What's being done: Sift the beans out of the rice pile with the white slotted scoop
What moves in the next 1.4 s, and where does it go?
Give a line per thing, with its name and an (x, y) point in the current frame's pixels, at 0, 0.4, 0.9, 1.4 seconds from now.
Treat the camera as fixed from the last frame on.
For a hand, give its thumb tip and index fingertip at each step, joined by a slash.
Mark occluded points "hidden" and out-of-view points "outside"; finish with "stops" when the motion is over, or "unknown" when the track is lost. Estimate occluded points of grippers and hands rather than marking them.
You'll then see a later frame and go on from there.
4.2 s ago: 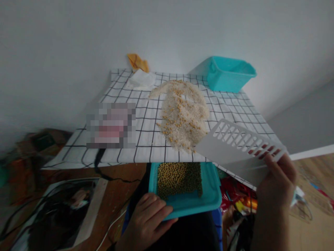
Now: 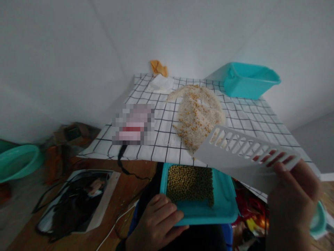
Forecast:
white slotted scoop: (245, 156) (243, 159) (266, 174) (279, 193)
left hand: (185, 223)/(182, 221) (183, 229)/(180, 225) (182, 234)/(179, 229) (187, 231)/(182, 232)
right hand: (273, 163)/(275, 168) (271, 168)/(273, 174) (298, 190)/(299, 182) (308, 217)/(306, 208)

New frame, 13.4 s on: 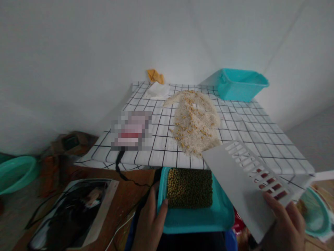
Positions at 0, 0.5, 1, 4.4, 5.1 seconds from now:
white slotted scoop: hidden (250, 186) (239, 183) (248, 183) (246, 181)

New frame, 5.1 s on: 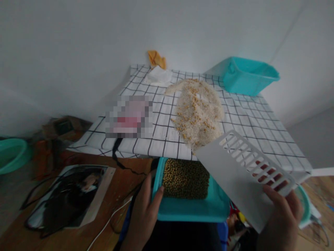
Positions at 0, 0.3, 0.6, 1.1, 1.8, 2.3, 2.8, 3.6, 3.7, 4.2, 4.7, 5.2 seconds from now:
white slotted scoop: (245, 176) (244, 177) (242, 173) (247, 157) (257, 150) (252, 157) (237, 147) (237, 134) (238, 138) (238, 151) (230, 145) (222, 138)
shallow teal tray of beans: (190, 188) (189, 188) (189, 187) (190, 184) (197, 188) (193, 182) (193, 187) (189, 183) (190, 184) (191, 183) (192, 182) (185, 182)
left hand: (157, 185)/(157, 171) (155, 185)/(154, 172) (154, 183)/(155, 171) (155, 181)/(155, 168) (163, 181)/(163, 169) (161, 173)/(158, 163) (161, 183)/(162, 175) (158, 171)/(155, 161) (159, 171)/(155, 161) (159, 173)/(155, 162) (160, 171)/(158, 160) (153, 171)/(151, 159)
right hand: (263, 182)/(267, 175) (262, 183)/(265, 177) (262, 179)/(266, 173) (267, 164)/(266, 160) (278, 161)/(281, 154) (273, 159)/(277, 158) (253, 151)/(256, 153) (252, 140)/(260, 145) (254, 143)/(261, 146) (253, 153)/(259, 158) unknown

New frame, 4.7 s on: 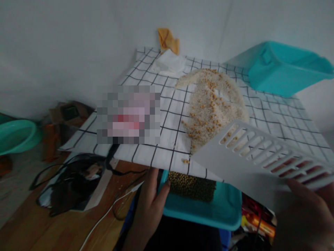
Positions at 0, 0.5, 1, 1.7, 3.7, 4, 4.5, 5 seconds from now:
white slotted scoop: (261, 166) (252, 157) (250, 157) (246, 159) hidden (275, 149) (275, 149) (281, 157)
shallow teal tray of beans: (200, 197) (193, 197) (193, 196) (193, 196) (190, 193) stops
left hand: (164, 180)/(162, 165) (156, 179)/(155, 164) (156, 180)/(152, 165) (157, 180)/(153, 163) (153, 179)/(152, 164) (154, 179)/(152, 163) (151, 185)/(158, 181) (152, 182)/(156, 178)

